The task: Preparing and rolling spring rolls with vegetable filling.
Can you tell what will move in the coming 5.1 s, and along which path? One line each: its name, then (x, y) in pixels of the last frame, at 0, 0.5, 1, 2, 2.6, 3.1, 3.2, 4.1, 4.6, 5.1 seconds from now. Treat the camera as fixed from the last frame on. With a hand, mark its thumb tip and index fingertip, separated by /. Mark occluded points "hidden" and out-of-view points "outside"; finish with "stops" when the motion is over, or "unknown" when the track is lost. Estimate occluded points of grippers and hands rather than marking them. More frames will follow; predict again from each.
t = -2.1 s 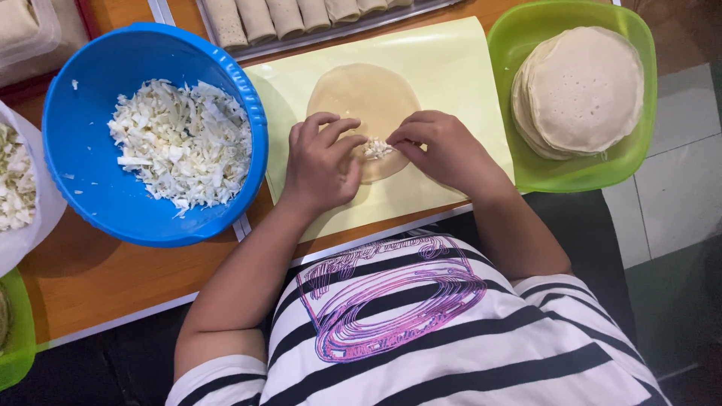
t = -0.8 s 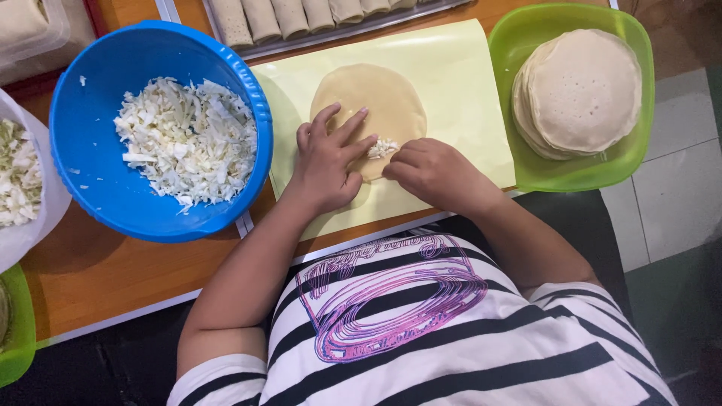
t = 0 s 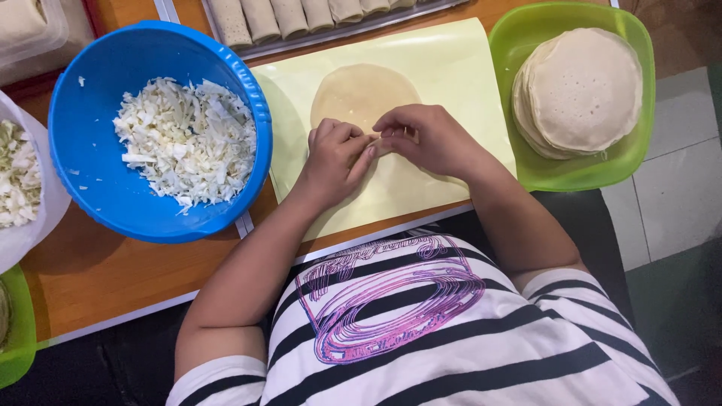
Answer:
left hand: (373, 153)/(375, 139) (369, 147)/(376, 114) (362, 148)/(376, 131) (381, 177)/(390, 132) (387, 177)/(403, 133) (386, 176)/(404, 135) (386, 176)/(404, 135) (380, 177)/(380, 120) (373, 167)/(380, 123) (383, 166)/(376, 126)
right hand: (384, 144)/(380, 129) (384, 129)/(384, 120) (385, 128)/(391, 118) (416, 158)/(399, 129) (428, 149)/(413, 131) (411, 130)/(419, 122) (408, 129)/(415, 123) (389, 146)/(386, 134) (393, 157)/(381, 147) (389, 142)/(385, 122)

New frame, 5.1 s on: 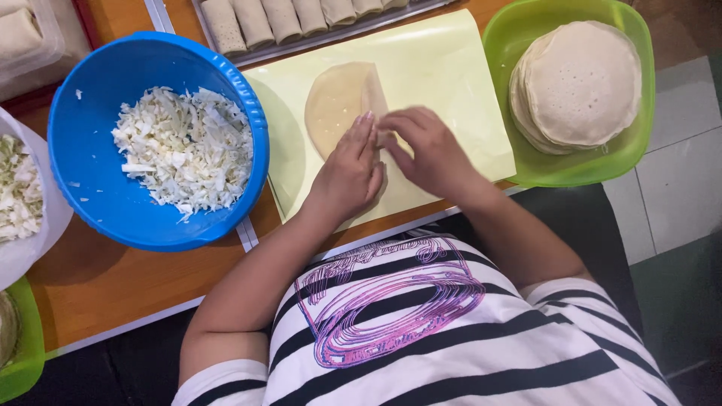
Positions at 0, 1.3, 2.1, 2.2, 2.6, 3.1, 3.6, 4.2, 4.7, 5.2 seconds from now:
left hand: (380, 166)/(372, 126) (374, 164)/(363, 113) (343, 163)/(340, 159) (348, 162)/(346, 156) (360, 156)/(353, 126) (359, 157)/(356, 131) (358, 158)/(357, 140) (358, 147)/(373, 110) (361, 147)/(372, 113) (361, 146)/(373, 116)
right hand: (385, 141)/(380, 121) (381, 151)/(375, 139) (375, 161)/(356, 145) (374, 162)/(357, 146) (371, 154)/(370, 141) (370, 156)/(367, 145) stops

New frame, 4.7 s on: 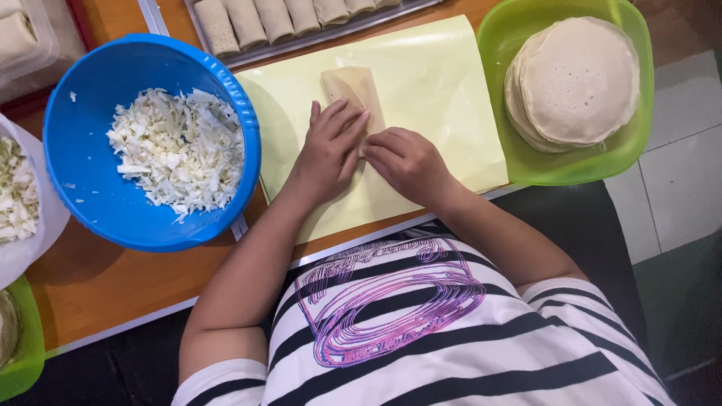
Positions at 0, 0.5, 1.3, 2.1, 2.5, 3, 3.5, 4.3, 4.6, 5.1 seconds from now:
left hand: (357, 148)/(368, 114) (358, 147)/(370, 117) (364, 163)/(362, 149) (347, 130)/(344, 122) (343, 132)/(345, 113) (343, 139)/(353, 116) (351, 147)/(358, 119) (337, 121)/(334, 105) (335, 122)/(329, 94) (338, 128)/(336, 98)
right hand: (368, 156)/(369, 150) (370, 156)/(367, 148) (371, 156)/(368, 135) (371, 124)/(364, 115) (370, 114)/(365, 112) (368, 103)/(366, 97) (371, 141)/(364, 122) (366, 111)/(361, 102) (367, 102)/(364, 99) (359, 97)/(359, 90)

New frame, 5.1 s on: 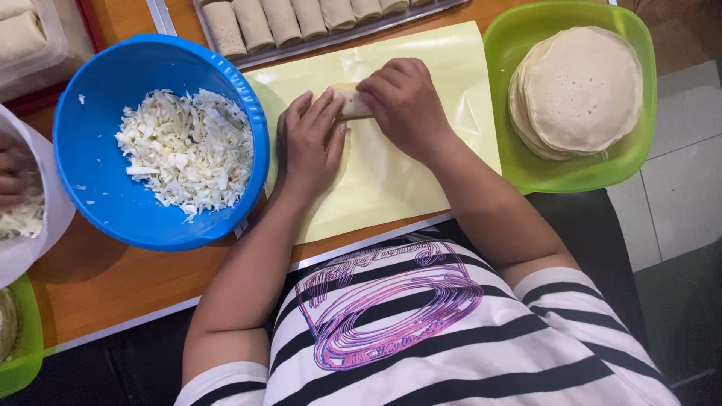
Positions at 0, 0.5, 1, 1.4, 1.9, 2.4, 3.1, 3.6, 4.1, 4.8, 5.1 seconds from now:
spring roll wrapper with vegetable filling: (353, 103) (352, 99) (353, 105) (362, 135) (357, 128) (353, 123) (346, 123) (348, 127) (348, 132) (356, 134) (356, 131)
left hand: (342, 128)/(342, 99) (340, 128)/(335, 89) (350, 128)/(325, 83) (367, 156)/(355, 109) (349, 137)/(345, 118) (346, 136)/(347, 112) (343, 135)/(337, 103) (335, 130)/(339, 117) (330, 132)/(337, 112) (335, 128)/(325, 102) (331, 125)/(338, 108)
right hand: (364, 98)/(364, 91) (361, 115)/(347, 79) (363, 106)/(350, 86) (370, 112)/(348, 110) (366, 127)/(346, 105) (365, 122)/(358, 104) (362, 126)/(348, 100) (358, 130)/(349, 116) (354, 144)/(345, 112) (361, 129)/(352, 112) (362, 123)/(351, 110)

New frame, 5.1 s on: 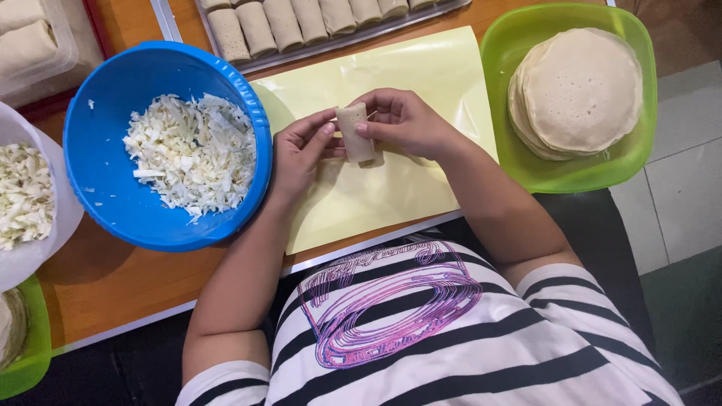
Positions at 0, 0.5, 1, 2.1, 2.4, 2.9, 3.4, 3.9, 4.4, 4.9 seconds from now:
spring roll wrapper with vegetable filling: (355, 133) (355, 133) (355, 134) (356, 140) (357, 142) (358, 136) (371, 128) (346, 7) outside outside
left hand: (330, 127)/(337, 110) (331, 128)/(342, 113) (333, 131)/(341, 126) (330, 135)/(341, 121) (328, 132)/(343, 128) (342, 142)/(348, 119) (345, 140)/(353, 93) (367, 140)/(362, 101) (368, 129)/(339, 85) (368, 125)/(339, 83)
right hand: (361, 125)/(349, 112) (365, 126)/(348, 112) (362, 129)/(345, 110) (359, 139)/(344, 119) (360, 139)/(344, 110) (363, 131)/(353, 113) (376, 117)/(362, 113) outside outside outside

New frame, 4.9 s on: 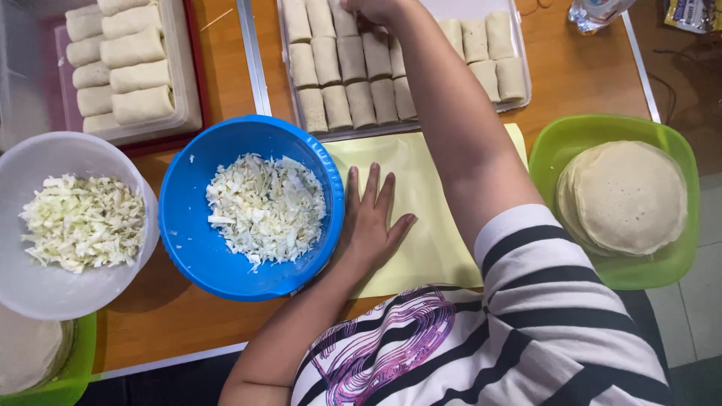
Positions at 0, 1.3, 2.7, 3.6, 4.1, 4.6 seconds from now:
spring roll wrapper with vegetable filling: (344, 16) (314, 17) stops
round spring roll wrapper: (630, 197) (630, 197) (588, 203) (591, 208) stops
left hand: (413, 217)/(390, 175) (426, 281)/(445, 263) (600, 156)/(601, 147) (611, 165)/(607, 142) (596, 163)/(592, 155) (587, 165)/(584, 156)
right hand: outside/(352, 18) (542, 186)/(538, 171) (631, 161)/(636, 155) (622, 165)/(628, 157) (625, 177)/(631, 166) (633, 182)/(638, 173)

